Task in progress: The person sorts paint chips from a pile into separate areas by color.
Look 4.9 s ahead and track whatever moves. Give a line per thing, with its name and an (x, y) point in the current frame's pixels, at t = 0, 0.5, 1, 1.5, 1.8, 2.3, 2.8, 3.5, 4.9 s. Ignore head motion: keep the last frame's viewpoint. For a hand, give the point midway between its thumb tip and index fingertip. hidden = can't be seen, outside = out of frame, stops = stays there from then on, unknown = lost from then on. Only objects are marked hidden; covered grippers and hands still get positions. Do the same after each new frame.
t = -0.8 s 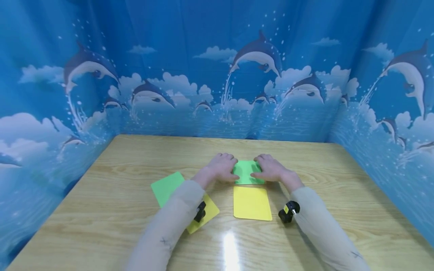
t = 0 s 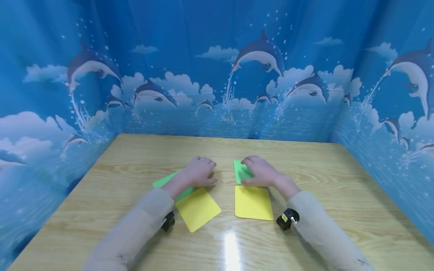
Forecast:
yellow square paint chip: (198, 209) (198, 209) (198, 209) (204, 210) (203, 210) (204, 210) (204, 210) (204, 210) (209, 205)
left hand: (215, 174) (208, 182) (200, 193) (196, 207) (196, 210) (194, 210) (197, 208) (196, 207) (201, 211)
right hand: (241, 172) (228, 178) (217, 188) (206, 200) (204, 203) (205, 205) (204, 207) (206, 206) (210, 205)

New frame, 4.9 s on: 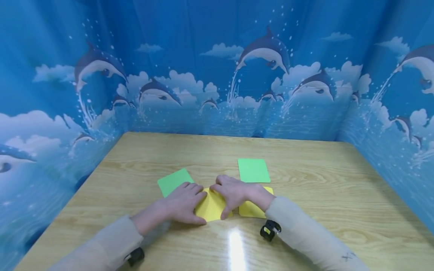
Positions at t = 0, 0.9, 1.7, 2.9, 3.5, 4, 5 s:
yellow square paint chip: (211, 204) (212, 204) (212, 205) (214, 201) (222, 198) (239, 196) (256, 202)
right hand: (214, 203) (215, 202) (213, 206) (217, 201) (226, 198) (243, 198) (261, 206)

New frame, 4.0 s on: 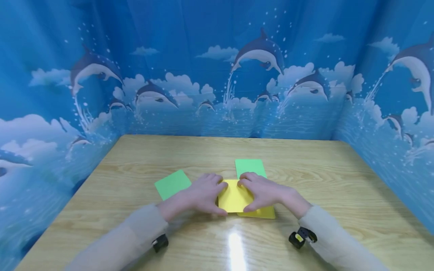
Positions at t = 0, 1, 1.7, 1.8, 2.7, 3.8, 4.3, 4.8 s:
yellow square paint chip: (235, 196) (251, 201) (251, 202) (251, 202) (252, 197) stops
left hand: (226, 200) (243, 206) (244, 206) (244, 205) (204, 186) (170, 189) (172, 190) (175, 190)
right hand: (240, 198) (258, 206) (257, 205) (256, 204) (226, 181) (181, 183) (179, 185) (182, 189)

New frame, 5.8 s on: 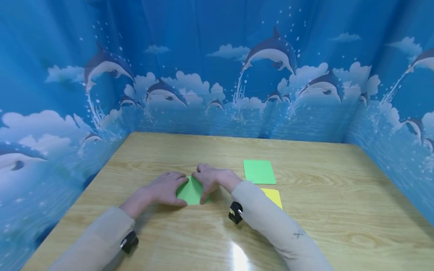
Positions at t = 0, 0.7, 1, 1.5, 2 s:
green square paint chip: (191, 190) (191, 191) (195, 187) (217, 179) (247, 172)
left hand: (187, 191) (188, 191) (191, 188) (208, 181) (236, 175)
right hand: (196, 191) (196, 191) (200, 187) (220, 178) (250, 173)

